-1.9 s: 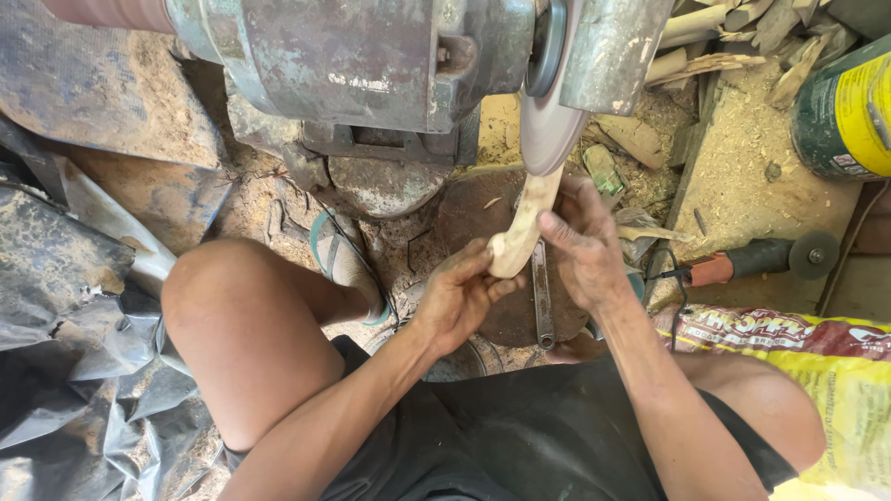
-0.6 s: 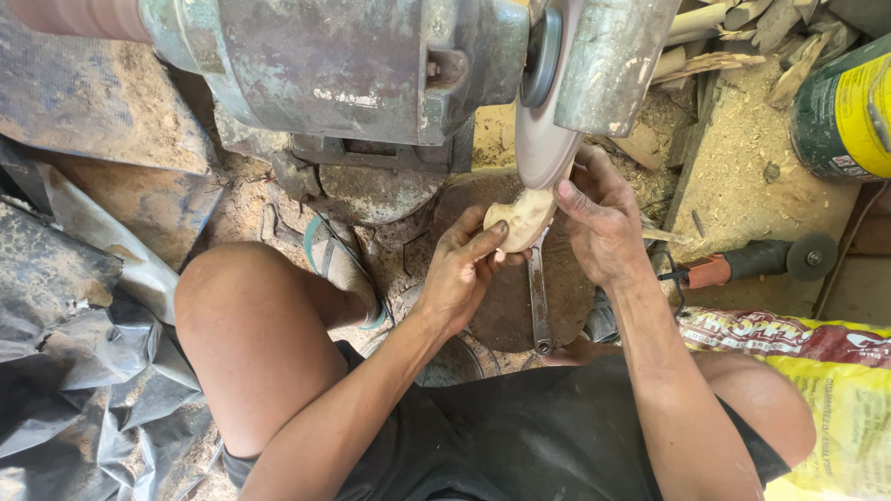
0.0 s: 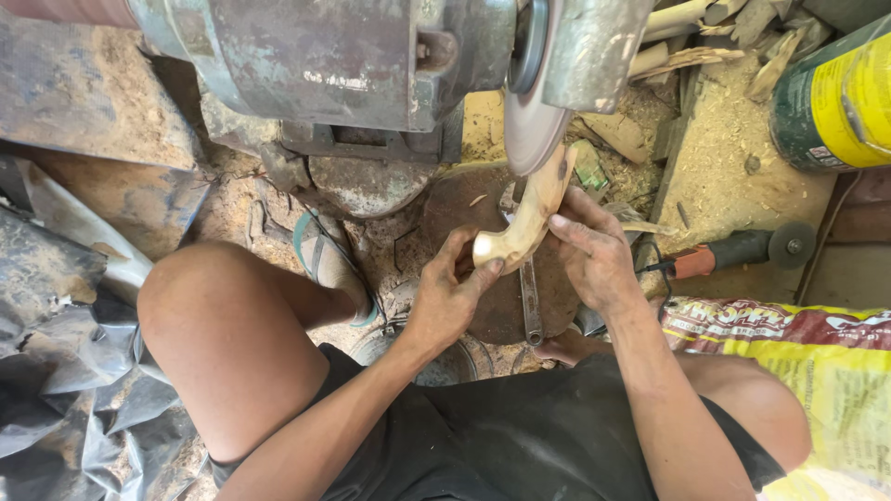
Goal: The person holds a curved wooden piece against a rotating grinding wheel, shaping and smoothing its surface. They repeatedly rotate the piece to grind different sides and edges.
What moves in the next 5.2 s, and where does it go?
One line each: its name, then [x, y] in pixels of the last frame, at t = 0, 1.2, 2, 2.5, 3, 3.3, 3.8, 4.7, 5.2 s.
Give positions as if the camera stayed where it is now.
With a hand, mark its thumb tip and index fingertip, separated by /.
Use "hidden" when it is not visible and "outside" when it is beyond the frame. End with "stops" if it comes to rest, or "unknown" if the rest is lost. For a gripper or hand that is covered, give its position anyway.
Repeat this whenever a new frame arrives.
curved wooden piece: [535, 216] [529, 198] [543, 196] [531, 190] [522, 202] [515, 219] [585, 226] [586, 221] [533, 256]
left hand: [497, 267]/[486, 235] [508, 203]/[511, 190] [500, 226]/[507, 205] [505, 199]/[515, 188] [495, 223]/[504, 208] [481, 257]/[490, 242] [536, 281]/[554, 266] [506, 253]/[520, 223] [521, 259]/[524, 224]
right hand: [557, 221]/[544, 186] [559, 167]/[558, 128] [571, 175]/[559, 137] [572, 141]/[558, 119] [548, 173]/[551, 138] [531, 220]/[534, 179] [608, 194]/[587, 172] [613, 212]/[625, 169] [558, 266]/[562, 259]

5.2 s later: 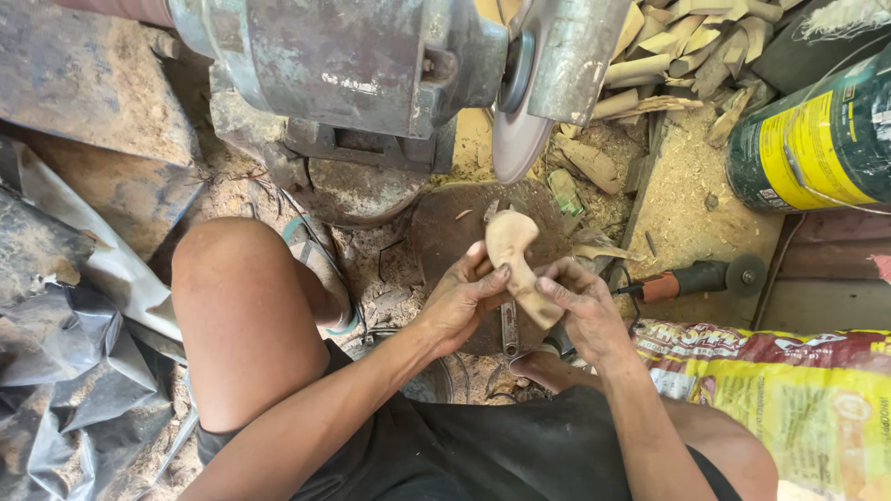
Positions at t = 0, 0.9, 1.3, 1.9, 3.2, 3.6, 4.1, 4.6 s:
curved wooden piece: [519, 270] [523, 254] [522, 253] [527, 224] [522, 208] [534, 208] [536, 217] [523, 207]
left hand: [508, 270]/[512, 240] [536, 293]/[515, 252] [533, 291]/[514, 247] [535, 288]/[526, 254] [528, 225]/[534, 222] [524, 264]/[506, 237] [520, 283]/[502, 248] [524, 267]/[523, 248]
right hand: [542, 281]/[546, 275] [547, 261]/[534, 227] [532, 270]/[535, 217] [548, 223]/[546, 174] [537, 153]/[542, 123] [571, 181]/[561, 145] [564, 211]/[561, 161] [552, 208]/[549, 158]

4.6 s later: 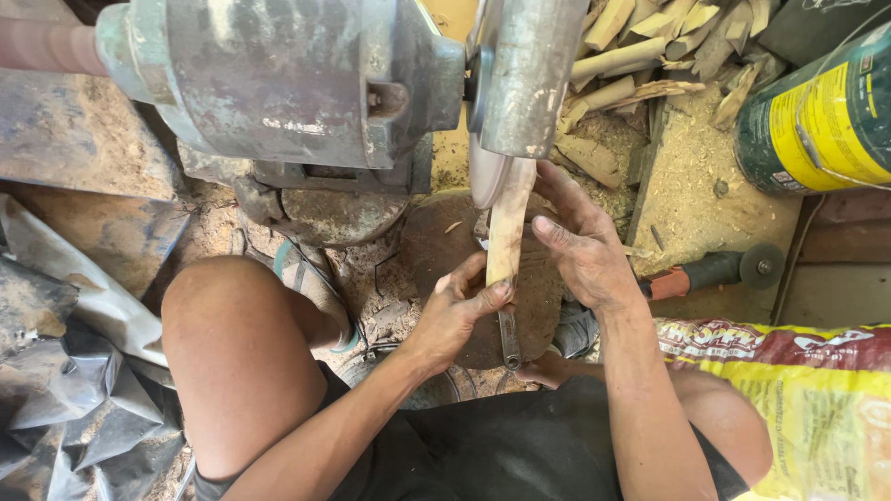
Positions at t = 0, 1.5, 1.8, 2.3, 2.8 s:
curved wooden piece: [508, 220] [519, 179] [520, 176] [500, 195] [496, 202]
left hand: [512, 286]/[513, 260] [525, 188]/[527, 191] [522, 187]/[522, 190] [506, 225]/[507, 226] [497, 256]/[498, 257]
right hand: [536, 224]/[534, 165] [531, 130]/[527, 102] [528, 131]/[528, 98] [512, 173]/[513, 130] [504, 204]/[509, 155]

